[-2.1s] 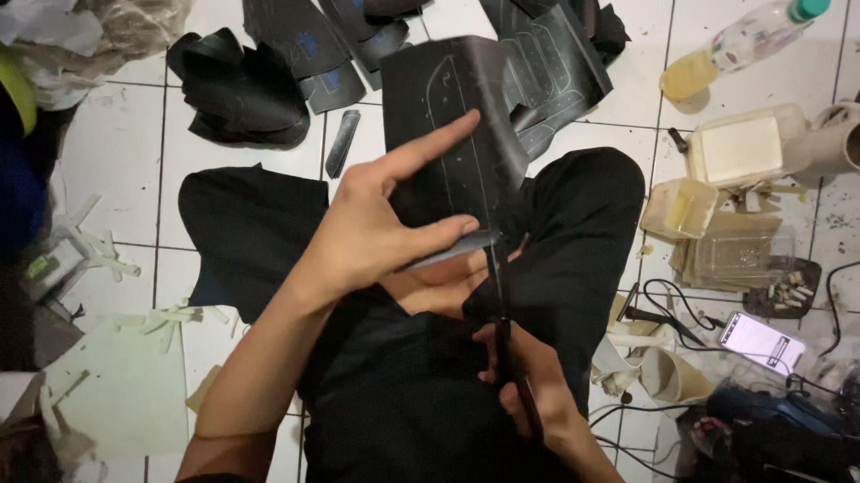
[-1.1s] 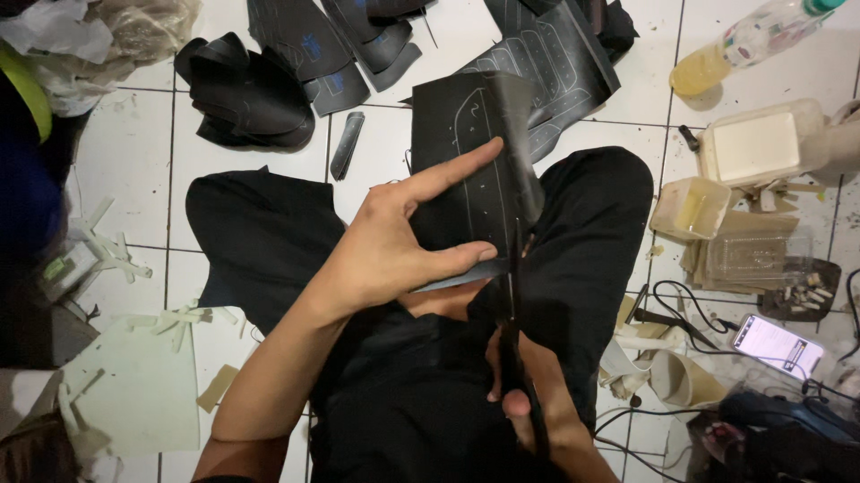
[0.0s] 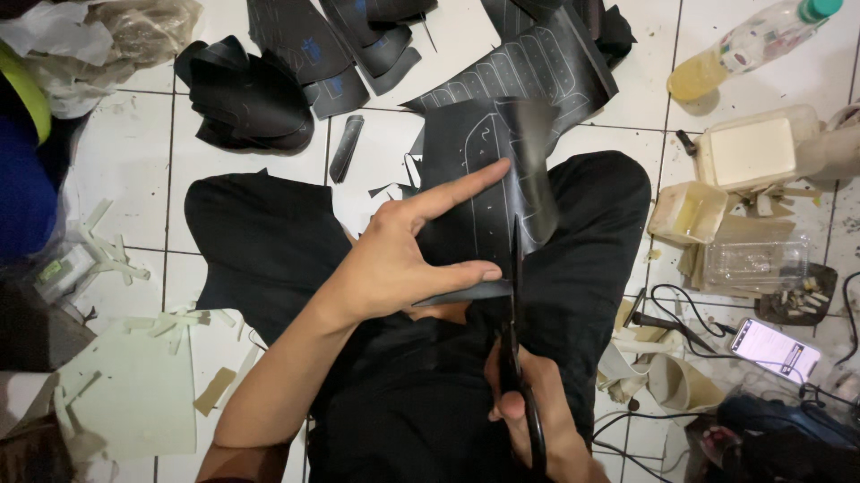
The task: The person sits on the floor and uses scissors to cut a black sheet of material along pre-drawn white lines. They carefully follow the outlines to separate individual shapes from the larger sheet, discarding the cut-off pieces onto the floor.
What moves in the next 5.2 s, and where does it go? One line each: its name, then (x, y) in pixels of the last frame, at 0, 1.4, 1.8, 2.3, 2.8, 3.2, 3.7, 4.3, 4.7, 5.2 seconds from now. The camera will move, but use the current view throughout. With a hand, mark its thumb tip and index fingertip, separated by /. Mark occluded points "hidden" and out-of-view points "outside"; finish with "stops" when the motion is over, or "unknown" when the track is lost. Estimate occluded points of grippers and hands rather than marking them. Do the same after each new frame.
large black-handled scissors: (515, 335) (512, 342) (515, 342) (519, 333) (520, 323) (519, 323) (585, 245) (621, 217) (522, 281) (507, 300)
black piece with one white outline: (477, 201) (471, 246) (475, 259) (475, 275) (476, 277) (473, 277) (423, 333) (471, 216) (433, 157) (439, 154)
black sheet with several white outlines: (535, 177) (536, 199) (539, 215) hidden hidden hidden (469, 200) (469, 200) hidden hidden
left hand: (493, 273)/(502, 169) (483, 282)/(487, 148) (484, 296)/(494, 164) (489, 310)/(501, 171) (492, 311)/(495, 171) (488, 308)/(494, 168) (453, 350)/(515, 257) (492, 246)/(492, 212) (481, 196)/(463, 156) (489, 207)/(469, 168)
right hand: (515, 400)/(498, 394) (513, 411)/(490, 375) (515, 398)/(498, 393) (516, 383)/(504, 326) (513, 374)/(491, 373) (493, 346)/(492, 365) (517, 302)/(514, 286) (535, 230)/(551, 225) (519, 309)/(484, 300) (500, 358)/(474, 327)

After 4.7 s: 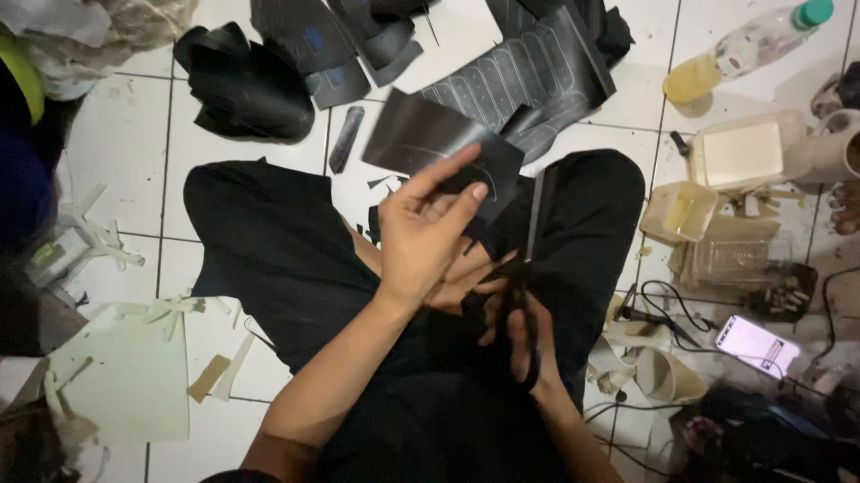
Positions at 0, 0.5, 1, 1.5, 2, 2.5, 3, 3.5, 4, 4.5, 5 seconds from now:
large black-handled scissors: (521, 275) (507, 293) (511, 272) (518, 289) (522, 288) (516, 292) stops
black piece with one white outline: (441, 150) (447, 147) (453, 136) (456, 148) (464, 146) (474, 149) (489, 162) (505, 169) (506, 179) (504, 192) (503, 204)
left hand: (486, 190)/(469, 151) (494, 200)/(476, 162) (499, 212)/(491, 176) (508, 215)/(497, 171) (513, 213)/(504, 169) (506, 215)/(497, 160) (510, 226)/(499, 156) (507, 223)/(489, 165) (506, 228)/(494, 161) (507, 227)/(497, 169) (507, 218)/(497, 159)
right hand: (518, 301)/(484, 293) (500, 347)/(473, 318) (512, 340)/(495, 332) (520, 351)/(495, 327) (521, 349)/(501, 340) (515, 347)/(493, 339) (518, 346)/(494, 349) (511, 337)/(487, 333) (501, 335)/(496, 348) (510, 344)/(490, 345) (506, 346)/(491, 347)

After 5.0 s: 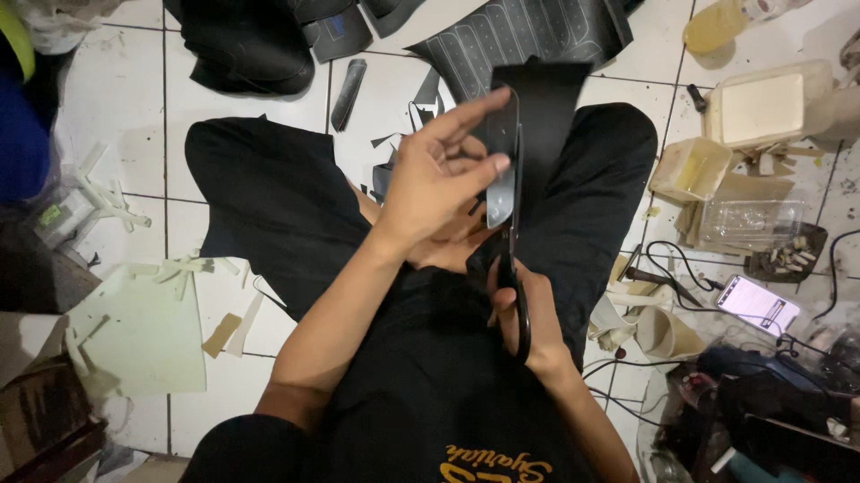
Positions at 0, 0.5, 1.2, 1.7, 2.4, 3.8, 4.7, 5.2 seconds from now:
large black-handled scissors: (512, 241) (516, 241) (518, 239) (516, 232) (510, 247) (536, 240) (541, 232) (543, 229)
black piece with one white outline: hidden hidden hidden hidden hidden (375, 107) (380, 90) (380, 90)
black sheet with several white outlines: hidden hidden (472, 127) (472, 127) (472, 127) (472, 127) (472, 127) (476, 147)
left hand: (508, 165)/(499, 102) (513, 180)/(503, 115) (513, 187)/(503, 127) (507, 159)/(505, 169) (493, 160)/(495, 169) (381, 91)/(378, 84) (417, 205)/(416, 200) (465, 184)/(483, 141)
right hand: (505, 294)/(490, 298) (509, 286)/(495, 293) (513, 276)/(499, 289) (509, 277)/(483, 280) (512, 294)/(492, 303) (534, 243)/(521, 283) (546, 236)/(519, 274) (550, 235)/(518, 269)

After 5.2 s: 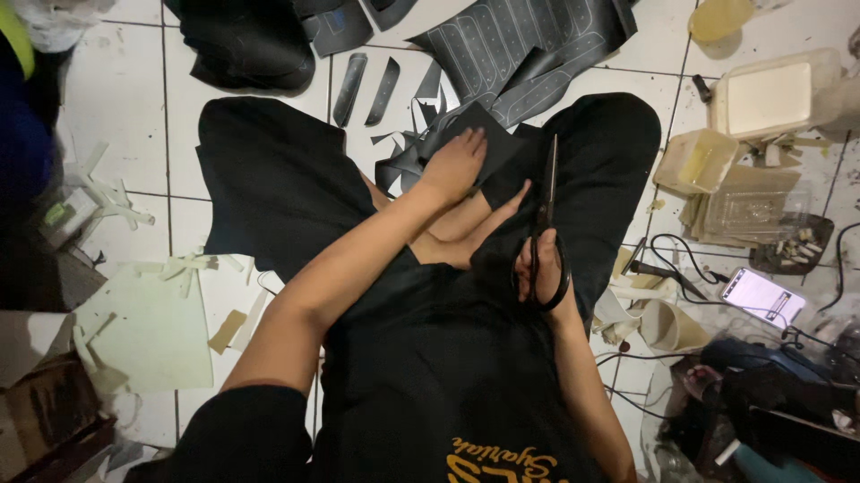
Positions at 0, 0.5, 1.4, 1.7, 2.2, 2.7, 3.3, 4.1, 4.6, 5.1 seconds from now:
large black-handled scissors: (547, 224) (551, 228) (508, 258) (506, 262) (515, 255) stops
black sheet with several white outlines: (480, 142) (457, 102) (440, 39) (460, 47) (503, 60) (521, 65) (533, 75) (537, 98) (540, 103) (556, 138)
left hand: (468, 179)/(486, 136) (412, 96)/(446, 97) (432, 121)/(440, 48) (450, 131)/(455, 44) (490, 180)/(509, 101) (499, 183)/(513, 99) (502, 183)/(518, 103) (503, 185)/(510, 101) (500, 176)/(501, 92) (504, 184)/(504, 108)
right hand: (553, 230)/(522, 265) (528, 243)/(515, 245) (509, 293)/(508, 259) (498, 320)/(502, 294) (516, 316)/(485, 280) (523, 317)/(494, 290) (524, 319)/(501, 303) (519, 318)/(500, 308) (516, 320)/(505, 314) (524, 315)/(501, 300)

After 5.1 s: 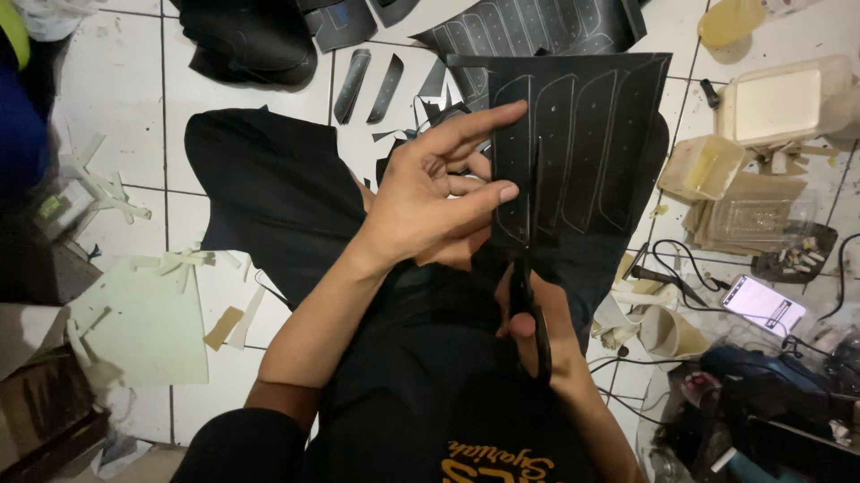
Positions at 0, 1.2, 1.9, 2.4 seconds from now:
large black-handled scissors: (527, 262) (530, 256) (537, 257) (581, 221)
black sheet with several white outlines: (575, 150) (585, 183) (461, 132) (461, 132)
narrow black outlined strip: hidden (515, 189) (519, 210) (501, 187)
left hand: (514, 191)/(516, 113) (522, 198)/(523, 122) (524, 220)/(528, 143) (492, 223)/(502, 129)
right hand: (530, 325)/(504, 306) (526, 320)/(511, 314) (500, 282)/(499, 291) (545, 269)/(517, 268)

